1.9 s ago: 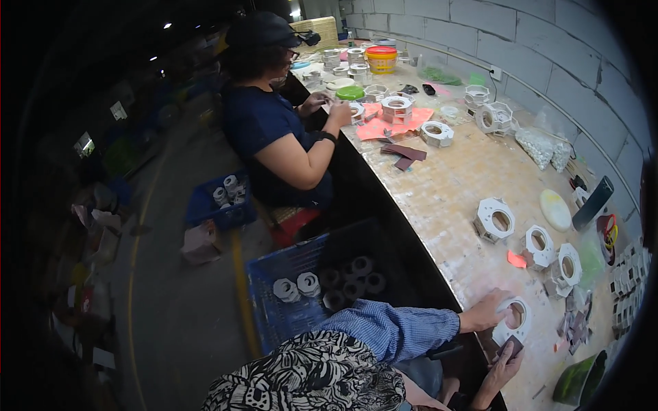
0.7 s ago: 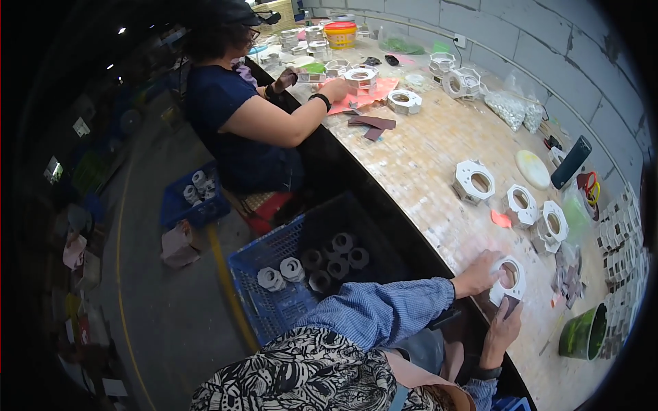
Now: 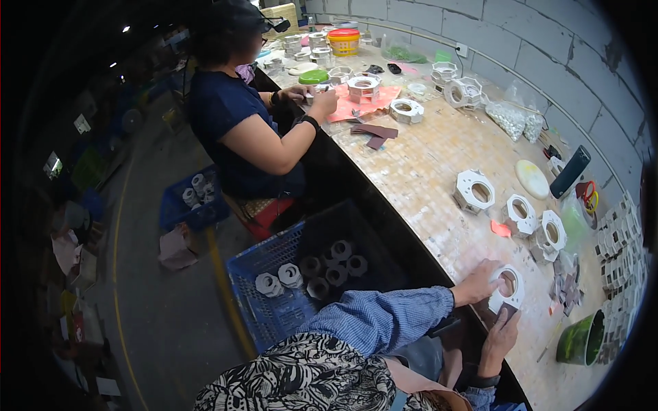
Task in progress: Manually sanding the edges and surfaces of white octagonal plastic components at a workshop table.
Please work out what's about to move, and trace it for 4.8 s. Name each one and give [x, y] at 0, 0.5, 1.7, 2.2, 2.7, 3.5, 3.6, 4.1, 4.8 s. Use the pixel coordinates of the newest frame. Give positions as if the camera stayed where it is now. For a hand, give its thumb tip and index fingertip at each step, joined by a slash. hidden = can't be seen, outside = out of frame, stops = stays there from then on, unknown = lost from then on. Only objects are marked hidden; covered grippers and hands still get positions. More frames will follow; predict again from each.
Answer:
white octagonal plastic housing: [506, 289] [509, 294] [491, 267] [498, 291] [504, 299] [500, 298] [500, 294] [501, 298] [496, 296]
folded dark brown sandpaper: [506, 313] [509, 316] [494, 283] [502, 312] [498, 325] [495, 305] [495, 295] [489, 316] [492, 311]
left hand: [500, 281]/[501, 263] [507, 288]/[509, 274] [491, 259]/[491, 246] [494, 284]/[501, 266] [483, 308]/[496, 265] [473, 317]/[501, 272] [475, 319]/[502, 270] [475, 317]/[503, 273] [477, 318]/[497, 276]
right hand: [505, 310]/[516, 307] [506, 313]/[511, 309] [484, 287]/[494, 282] [496, 313]/[499, 315] [501, 320]/[502, 330] [502, 300]/[502, 310] [500, 292]/[500, 303] [495, 306]/[497, 314] [492, 315]/[497, 314]

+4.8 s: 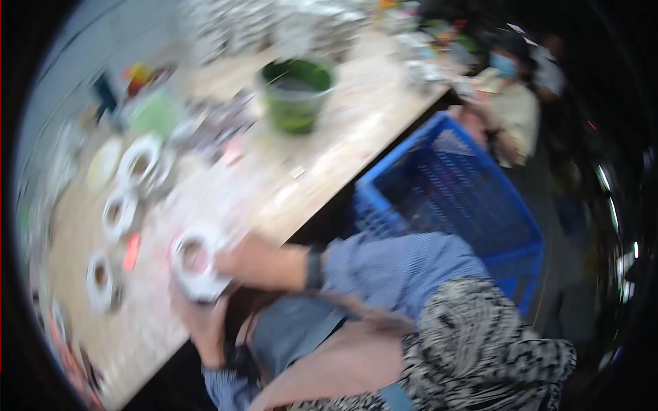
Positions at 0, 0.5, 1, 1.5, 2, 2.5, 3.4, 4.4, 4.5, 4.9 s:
folded dark brown sandpaper: [218, 274] [214, 269] [233, 267] [236, 244] [216, 258] [222, 249] [239, 211] [237, 252] [241, 255] [239, 224]
left hand: [230, 286]/[178, 262] [216, 286]/[167, 262] [229, 279]/[180, 253] [229, 289]/[174, 261] [226, 289]/[172, 260] unknown
right hand: [223, 272]/[223, 262] [227, 282]/[220, 268] [239, 273]/[242, 267] [235, 249]/[246, 246] [215, 257]/[234, 258] [218, 250]/[237, 252] [231, 217]/[248, 221] [233, 243]/[251, 247] [235, 246]/[252, 249] [234, 231]/[250, 234]

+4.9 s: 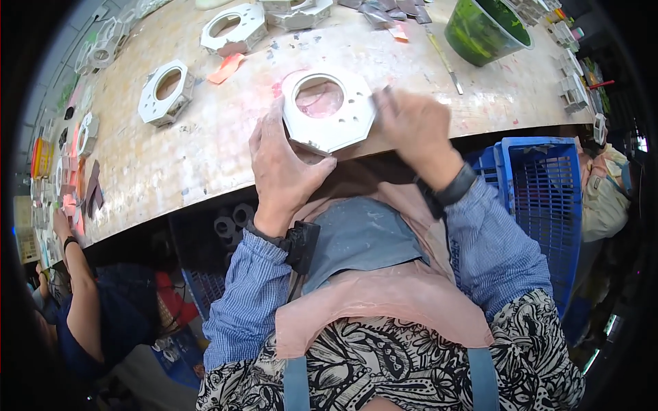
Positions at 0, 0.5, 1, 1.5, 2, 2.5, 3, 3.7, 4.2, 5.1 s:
white octagonal plastic housing: [327, 110] [323, 111] [323, 112] [325, 110] [325, 107] [326, 110] [304, 116] [303, 111] [303, 111] [325, 110]
folded dark brown sandpaper: [383, 100] [358, 93] [345, 102] [364, 76] [324, 132] [366, 84] [338, 93] [336, 98] [336, 101] [368, 106]
left hand: [325, 157]/[280, 98] [324, 158]/[278, 99] [325, 158]/[280, 98] [324, 158]/[278, 100] [324, 157]/[279, 99] [325, 160]/[280, 99] [313, 157]/[274, 103] [311, 158]/[270, 104] [311, 158]/[267, 105] [324, 157]/[284, 98]
right hand: [375, 103]/[388, 116] [355, 102]/[365, 108] [348, 107]/[358, 110] [353, 89]/[359, 90] [323, 118]/[348, 127] [357, 78]/[378, 92] [338, 101]/[342, 102] [332, 105]/[345, 94] [332, 105]/[344, 108] [364, 105]/[381, 78]

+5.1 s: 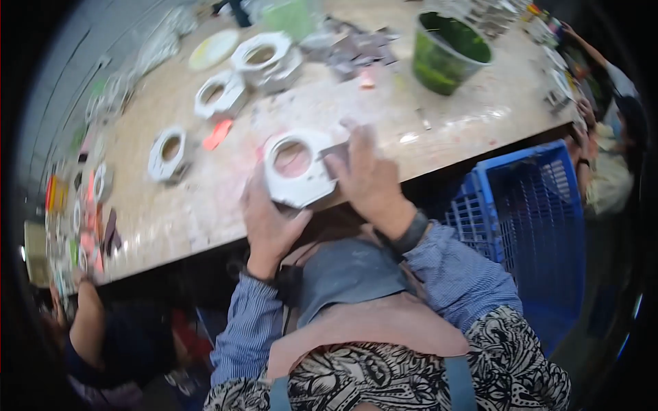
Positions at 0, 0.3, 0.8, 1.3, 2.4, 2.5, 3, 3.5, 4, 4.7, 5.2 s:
white octagonal plastic housing: [300, 167] [297, 169] [299, 169] [301, 168] [282, 161] [282, 163] [301, 159] [302, 160] stops
folded dark brown sandpaper: [335, 159] [332, 163] [332, 161] [321, 185] hidden hidden [334, 135] [323, 172] [324, 180] [321, 168] [323, 172]
left hand: [305, 208]/[263, 161] [304, 213]/[258, 164] [305, 212]/[259, 163] [307, 213]/[258, 163] [300, 198]/[264, 164] [309, 198]/[274, 165] [315, 201]/[284, 167] [318, 203]/[285, 165] [316, 204]/[283, 165] [309, 203]/[283, 167] [315, 207]/[283, 167]
right hand: [331, 159]/[344, 131] [338, 177]/[337, 157] [348, 173]/[324, 145] [343, 206]/[323, 179] [305, 194]/[306, 158] [307, 193]/[306, 157] [352, 162]/[342, 139] [340, 189]/[329, 163] [340, 196]/[328, 168] [334, 188]/[325, 160] [339, 190]/[324, 164]

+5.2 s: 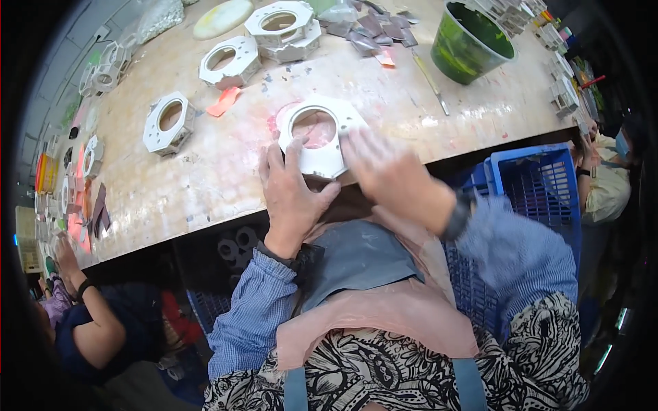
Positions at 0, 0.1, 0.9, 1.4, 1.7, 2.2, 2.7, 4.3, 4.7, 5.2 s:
white octagonal plastic housing: [320, 136] [322, 135] [322, 134] [325, 135] [325, 135] [324, 137] [307, 186] hidden [323, 144] [310, 138]
folded dark brown sandpaper: [347, 145] [347, 154] [344, 108] [370, 94] [343, 226] [398, 106] [412, 134] hidden hidden [357, 136]
left hand: [331, 182]/[301, 136] [333, 183]/[302, 136] [334, 184]/[306, 135] [333, 182]/[305, 135] [333, 181]/[306, 130] [320, 179]/[301, 130] [254, 200]/[322, 205] unknown
right hand: [362, 166]/[349, 137] [366, 174]/[351, 145] [362, 139]/[349, 112] [395, 113]/[373, 93] [366, 231]/[347, 213] [417, 112]/[402, 99] [426, 141]/[418, 128] [366, 182]/[344, 164] [385, 156]/[360, 142] [383, 147]/[362, 131]

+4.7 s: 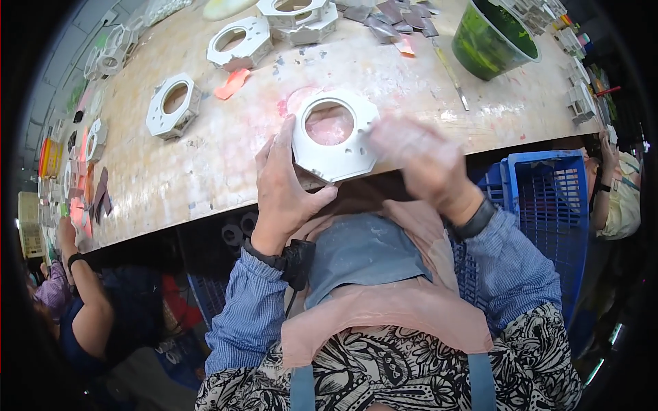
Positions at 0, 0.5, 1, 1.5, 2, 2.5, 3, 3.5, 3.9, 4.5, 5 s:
white octagonal plastic housing: [335, 134] [322, 126] [319, 124] [318, 124] [317, 124] [320, 125] [320, 124] [324, 124] [323, 123] [320, 120] [297, 193]
folded dark brown sandpaper: hidden [372, 127] [352, 117] [348, 129] [347, 116] [350, 142] [349, 114] [360, 100] [380, 76] [410, 103] [414, 142]
left hand: [328, 187]/[290, 119] [298, 169]/[277, 103] [335, 171]/[333, 146] [338, 166]/[334, 147] [338, 167]/[334, 147] [338, 167]/[333, 148] [337, 167]/[333, 147] [338, 165]/[335, 145] [341, 169]/[336, 146] [353, 150]/[339, 121] [235, 168]/[270, 163]
right hand: [401, 149]/[376, 133] [399, 140]/[378, 121] [368, 153]/[355, 118] [367, 157]/[356, 120] [367, 154]/[357, 115] [368, 158]/[358, 122] [368, 136]/[358, 108] [387, 118]/[366, 101] [392, 94]/[377, 76] [427, 114]/[414, 100] [432, 148]/[425, 135]

